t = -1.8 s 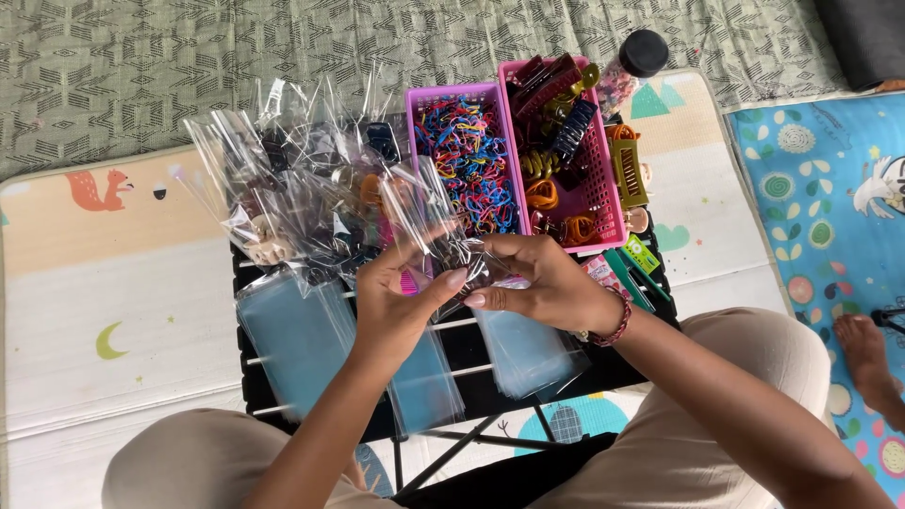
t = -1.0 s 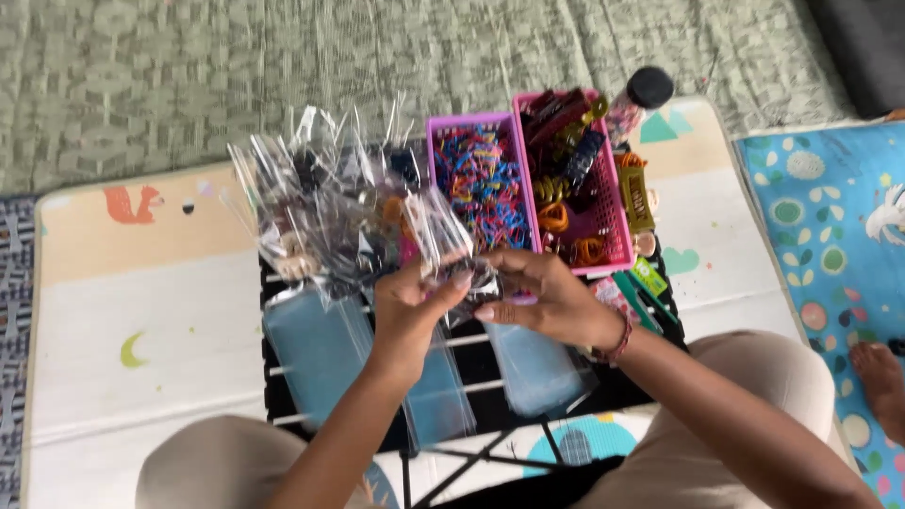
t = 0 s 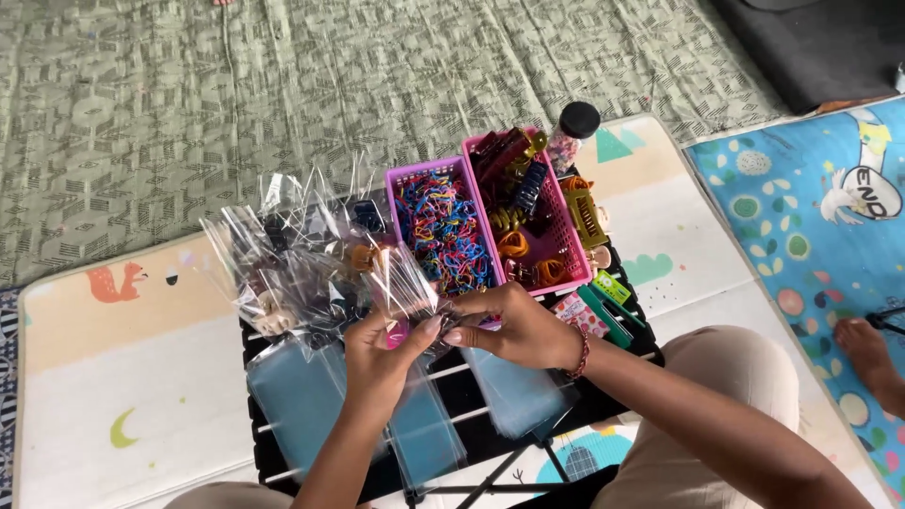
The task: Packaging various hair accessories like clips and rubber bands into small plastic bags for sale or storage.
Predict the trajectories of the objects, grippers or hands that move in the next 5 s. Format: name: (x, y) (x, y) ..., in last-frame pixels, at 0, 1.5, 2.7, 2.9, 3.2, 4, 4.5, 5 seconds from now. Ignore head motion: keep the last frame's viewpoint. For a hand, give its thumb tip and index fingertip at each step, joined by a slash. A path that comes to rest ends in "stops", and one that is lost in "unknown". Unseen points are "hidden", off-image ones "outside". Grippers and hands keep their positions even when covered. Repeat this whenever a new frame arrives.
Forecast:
clear bag with dark brown hair clip: (420, 307) (432, 287) (445, 305) (447, 312) (449, 313) (443, 307) (446, 312) (451, 316)
left hand: (437, 330)/(430, 299) (470, 355)/(448, 301) (474, 344)/(454, 291) (477, 347)/(450, 292) (480, 354)/(450, 298) (469, 351)/(454, 305) (471, 354)/(449, 299) (481, 366)/(464, 306)
right hand: (451, 343)/(440, 329) (451, 333)/(447, 300) (477, 272)/(470, 284) (499, 244)/(476, 254) (501, 241)/(488, 255) (469, 265)/(472, 279) (476, 281)/(457, 229) (460, 305)/(452, 232)

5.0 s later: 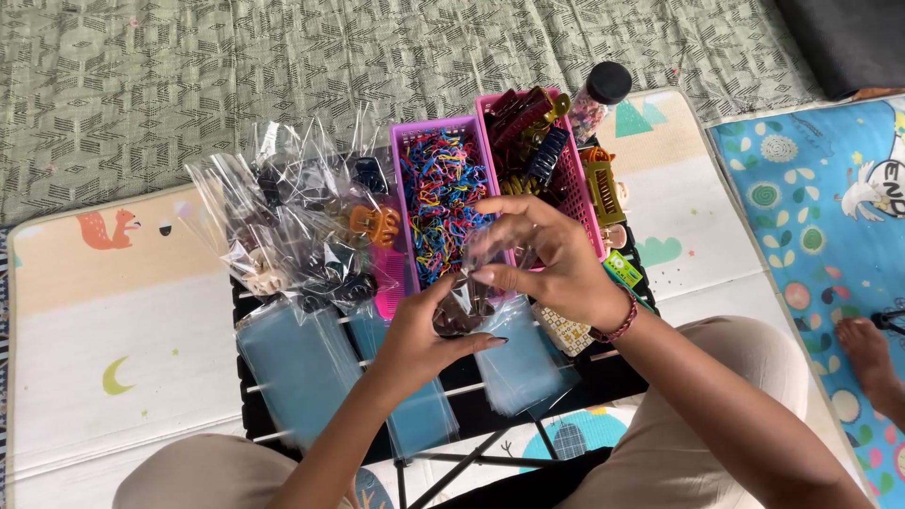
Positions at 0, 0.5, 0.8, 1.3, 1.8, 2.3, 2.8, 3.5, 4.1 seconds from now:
clear bag with dark brown hair clip: (468, 293) (475, 289) (461, 280) (461, 281) (457, 284) (458, 285) (452, 289) (249, 331) (267, 305)
left hand: (495, 346)/(481, 283) (497, 332)/(487, 289) (484, 319)/(473, 288) (488, 317)/(469, 290) (489, 321)/(469, 283) (485, 322)/(467, 289) (476, 320)/(454, 304) (251, 365)/(259, 323) (258, 347)/(249, 296)
right hand: (480, 282)/(477, 204) (488, 258)/(499, 175) (469, 319)/(457, 223) (467, 322)/(454, 267) (470, 314)/(452, 271) (471, 302)/(454, 275) (465, 314)/(438, 256) (485, 264)/(460, 218) (482, 366)/(481, 353)

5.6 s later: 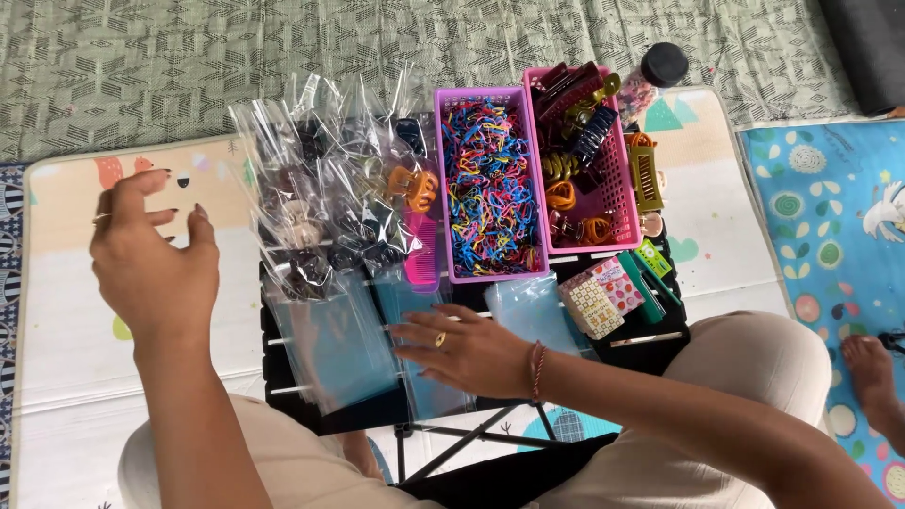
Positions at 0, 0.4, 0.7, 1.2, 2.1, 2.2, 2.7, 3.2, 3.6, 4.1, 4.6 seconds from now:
clear plastic bag: hidden (333, 345) (333, 345) (332, 345) (338, 349) (343, 345) (430, 295) (437, 321) (444, 318) (458, 321) (452, 292)
left hand: (193, 223)/(166, 181) (221, 233)/(199, 195) (266, 296)/(244, 263) (300, 288)/(265, 269) (303, 284)/(215, 202) (287, 255)/(185, 185) (284, 205)/(238, 171) (439, 296)/(435, 241) (449, 298)/(445, 256) (441, 297)/(434, 282) (429, 264)/(424, 279)
right hand: (427, 374)/(400, 351) (400, 417)/(355, 377) (390, 413)/(351, 365) (388, 409)/(352, 363) (391, 380)/(374, 376) (399, 377)/(388, 370) (469, 266)/(464, 254) (468, 287)/(465, 282) (474, 283)/(473, 275) (478, 286)/(477, 279) (468, 321)/(459, 298)

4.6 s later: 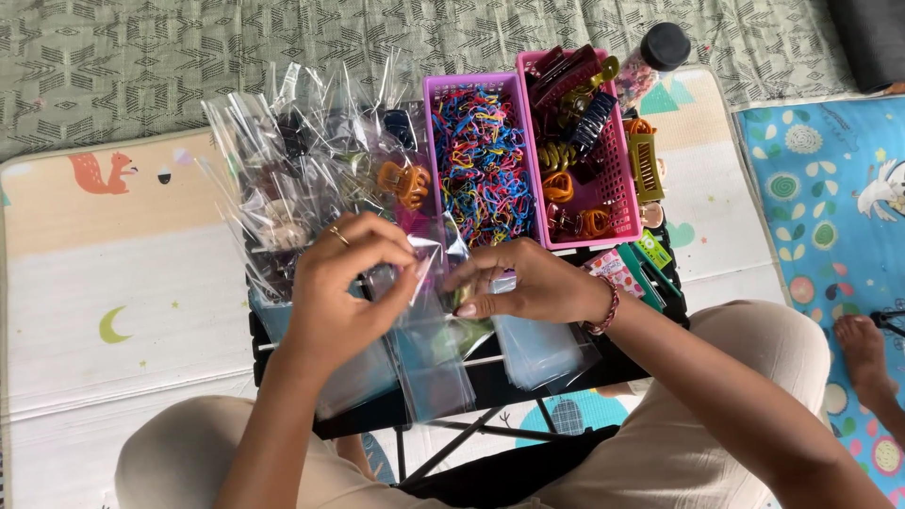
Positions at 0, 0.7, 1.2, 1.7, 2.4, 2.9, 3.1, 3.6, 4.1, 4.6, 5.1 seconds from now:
clear plastic bag: (443, 290) (439, 253) (520, 345) (517, 348) (507, 314) (515, 316) (513, 315) (504, 312) (493, 299) (492, 306) (500, 305)
maroon claw hair clip: (561, 222) (561, 222) (561, 222) (567, 202) (526, 210) (524, 262) (524, 262) (514, 258) (513, 235) (511, 245) (508, 261)
left hand: (418, 262)/(413, 277) (405, 248)/(401, 255) (514, 337)/(507, 337) (512, 326)/(507, 329) (501, 305)/(499, 309) (504, 303)/(504, 303) (501, 301)/(503, 300) (491, 294)/(486, 283) (519, 309)/(477, 216) (506, 287)/(495, 248) (515, 296)/(510, 271)
right hand: (460, 318)/(451, 294) (493, 273)/(486, 258) (579, 222)/(585, 208) (581, 221)/(583, 204) (553, 218)/(542, 194) (550, 241)/(520, 241) (543, 237)/(511, 246) (535, 234)/(503, 240) (540, 215)/(509, 212) (538, 219)/(501, 225) (534, 231)/(506, 247)

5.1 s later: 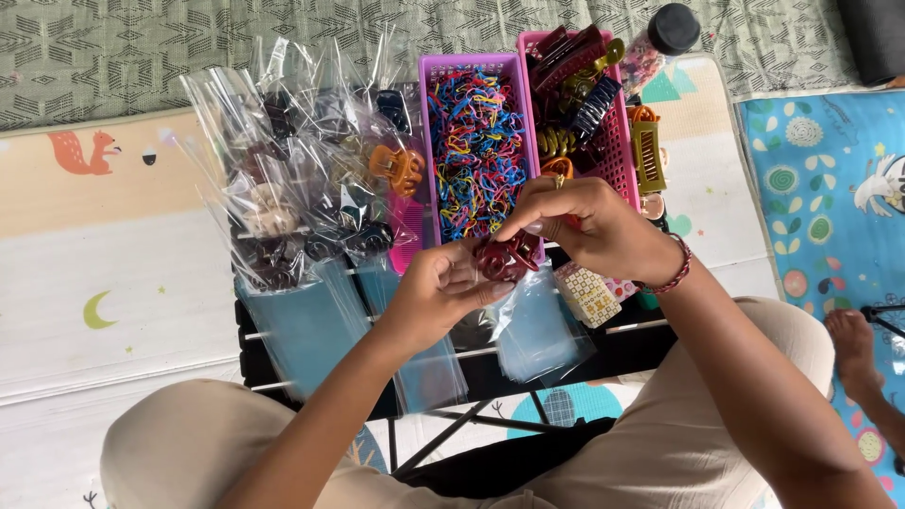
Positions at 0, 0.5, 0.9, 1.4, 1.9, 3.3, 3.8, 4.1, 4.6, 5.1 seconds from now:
clear plastic bag: (492, 297) (492, 296) (487, 278) (483, 269) (480, 268) (491, 278) (463, 259) (449, 253) (455, 263) (461, 260)
maroon claw hair clip: (506, 256) (498, 265) (491, 259) (487, 255) (486, 257) (473, 280) (462, 269) (439, 250) (448, 255) (461, 259)
left hand: (507, 289)/(503, 262) (513, 296)/(504, 255) (509, 291)/(497, 237) (498, 284)/(490, 232) (489, 282)/(487, 233) (504, 313)/(501, 251) (467, 252)/(478, 214) (415, 220)/(444, 194) (419, 228)/(439, 204) (447, 238)/(450, 214)
right hand: (529, 222)/(500, 238) (513, 235)/(492, 213) (513, 234)/(514, 217) (516, 261)/(514, 245) (516, 265)/(513, 253) (501, 285)/(500, 279) (522, 217)/(502, 200) (501, 250)/(498, 250) (475, 313)/(474, 296) (472, 295)/(480, 289)

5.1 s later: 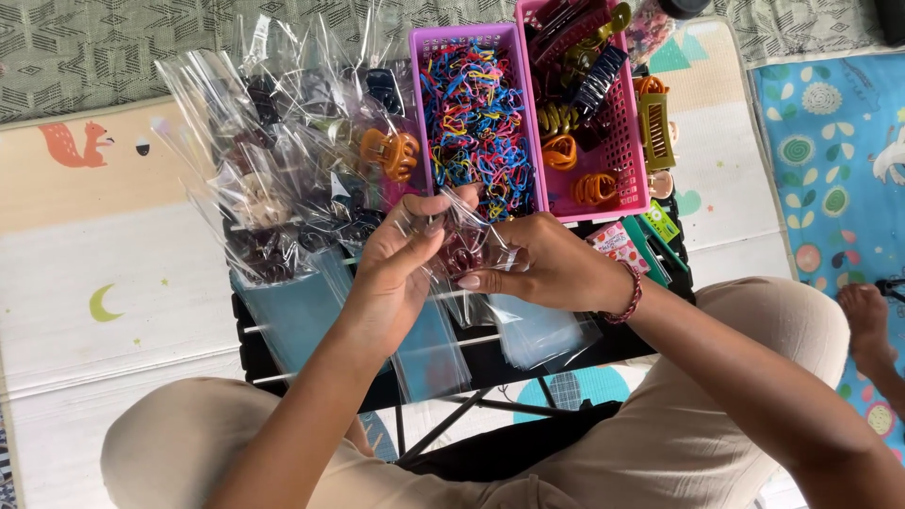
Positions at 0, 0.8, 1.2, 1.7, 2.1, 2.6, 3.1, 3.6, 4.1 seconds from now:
clear plastic bag: (460, 250) (468, 240) (455, 256) (471, 263) (466, 234) (466, 239) (474, 218) (476, 214) (469, 226)
maroon claw hair clip: (460, 249) (465, 244) (453, 261) (469, 271) (459, 249) (460, 262) (460, 243) stops
left hand: (443, 228)/(447, 203) (458, 250)/(455, 188) (466, 247)/(458, 217) (487, 249)/(471, 243) (506, 291)/(469, 180) (491, 292)/(458, 203) (478, 270)/(454, 190) (500, 271)/(475, 214) (500, 275)/(471, 223)
right hand: (472, 286)/(481, 279) (468, 282)/(475, 282) (456, 295)/(449, 254) (454, 304)/(449, 253) (464, 267)/(458, 233) (468, 275)/(459, 209) (485, 237)/(479, 197) (480, 218)/(475, 193) (476, 221)/(476, 207)

